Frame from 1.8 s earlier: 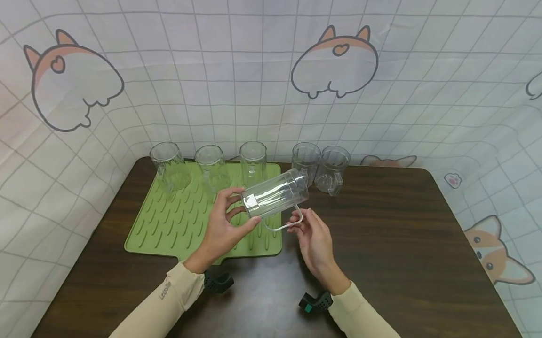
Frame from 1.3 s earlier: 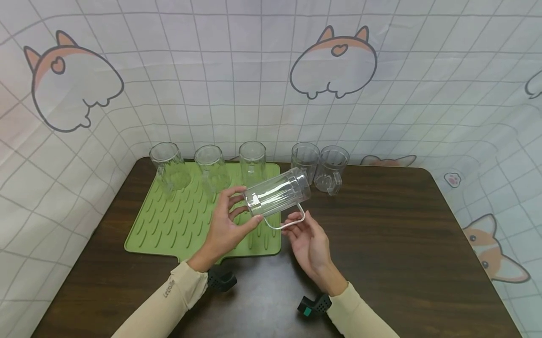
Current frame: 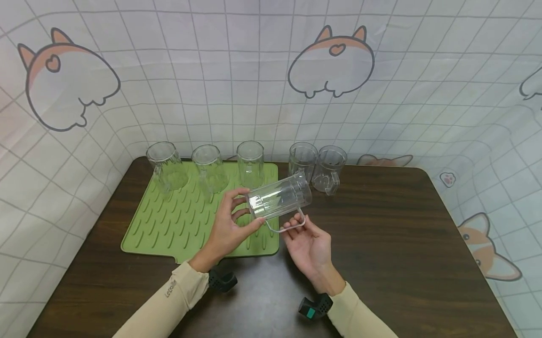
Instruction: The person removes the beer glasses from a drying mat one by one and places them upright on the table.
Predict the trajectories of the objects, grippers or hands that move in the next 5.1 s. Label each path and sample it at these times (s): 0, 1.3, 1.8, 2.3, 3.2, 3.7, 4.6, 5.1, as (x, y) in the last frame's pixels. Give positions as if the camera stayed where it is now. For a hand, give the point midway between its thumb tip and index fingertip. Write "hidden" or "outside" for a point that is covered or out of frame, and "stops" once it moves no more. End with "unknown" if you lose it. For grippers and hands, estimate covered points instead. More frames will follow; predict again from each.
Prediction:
clear beer mug with handle: (280, 197) (285, 190) (305, 179) (321, 174) (350, 163) (368, 152) (381, 150) (376, 156)
left hand: (256, 203) (247, 197) (232, 194) (212, 200) (174, 216) (163, 218) stops
right hand: (300, 215) (307, 209) (326, 199) (343, 193) (375, 185) (386, 175) (389, 167) (380, 171)

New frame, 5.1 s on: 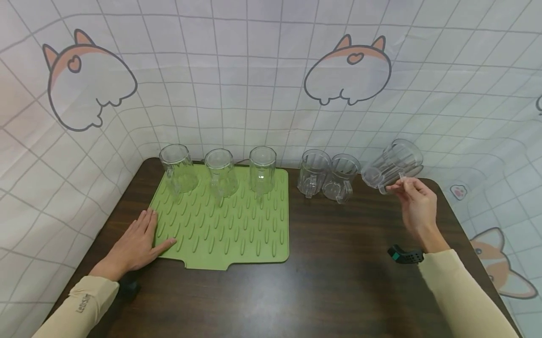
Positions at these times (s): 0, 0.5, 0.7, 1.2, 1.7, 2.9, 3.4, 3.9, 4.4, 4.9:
clear beer mug with handle: (392, 165) (380, 173) (376, 176) (373, 180) (369, 180) stops
right hand: (395, 180) (383, 186) (379, 188) (373, 192) (368, 191) (375, 186) (384, 173) (366, 169) (328, 170) (289, 173)

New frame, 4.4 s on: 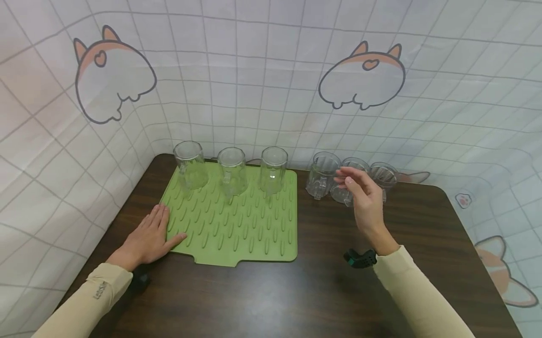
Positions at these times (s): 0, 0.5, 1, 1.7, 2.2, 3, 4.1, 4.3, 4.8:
right hand: (340, 172) (302, 174) (268, 178) (225, 185) (211, 190) (198, 188) (184, 180) (183, 181) (186, 187)

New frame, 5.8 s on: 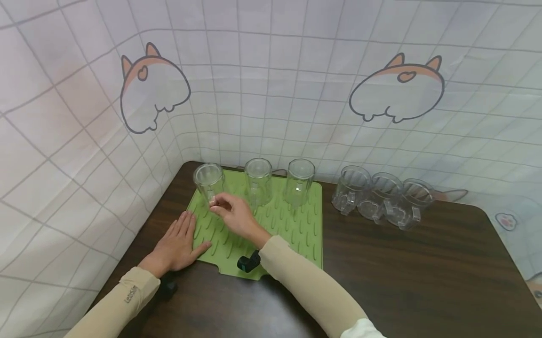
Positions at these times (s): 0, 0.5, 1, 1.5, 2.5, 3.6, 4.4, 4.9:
clear beer mug with handle: (211, 184) (212, 189) (209, 192) (212, 197) (225, 196) (254, 197) (278, 198) (282, 202)
right hand: (212, 205) (213, 209) (214, 211) (218, 213) (235, 214) (263, 218) (278, 225) (283, 230)

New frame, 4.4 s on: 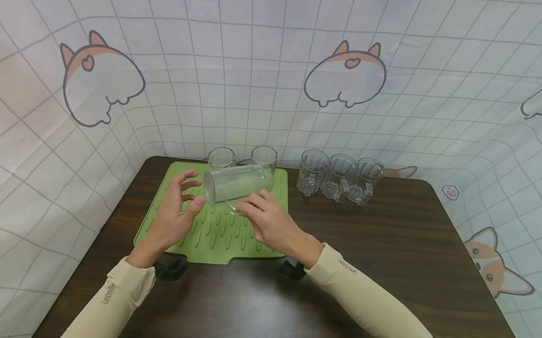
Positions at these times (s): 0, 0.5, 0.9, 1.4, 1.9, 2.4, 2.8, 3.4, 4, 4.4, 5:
clear beer mug with handle: (238, 183) (243, 188) (245, 193) (247, 194) (246, 194) (246, 194) (246, 192) (245, 187) (246, 182) (250, 181) (254, 182)
left hand: (201, 181) (219, 189) (227, 191) (229, 193) (229, 195) (229, 194) (229, 193) (228, 189) (228, 185) (232, 185) (236, 186)
right hand: (239, 210) (245, 214) (248, 219) (250, 219) (249, 221) (248, 220) (251, 214) (278, 194) (289, 196) stops

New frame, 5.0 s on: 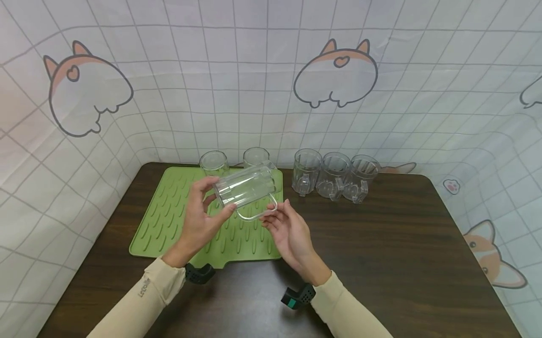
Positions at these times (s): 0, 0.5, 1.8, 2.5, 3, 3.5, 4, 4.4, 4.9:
clear beer mug with handle: (246, 186) (251, 186) (258, 185) (279, 170) (296, 163) (310, 166) (317, 176) (317, 188) (316, 195)
left hand: (227, 191) (232, 192) (230, 188) (204, 177) (179, 186) (165, 199) (164, 211) (162, 217) (163, 223)
right hand: (277, 201) (277, 201) (281, 201) (304, 185) (319, 179) (325, 180) (327, 193) (325, 203) (319, 211)

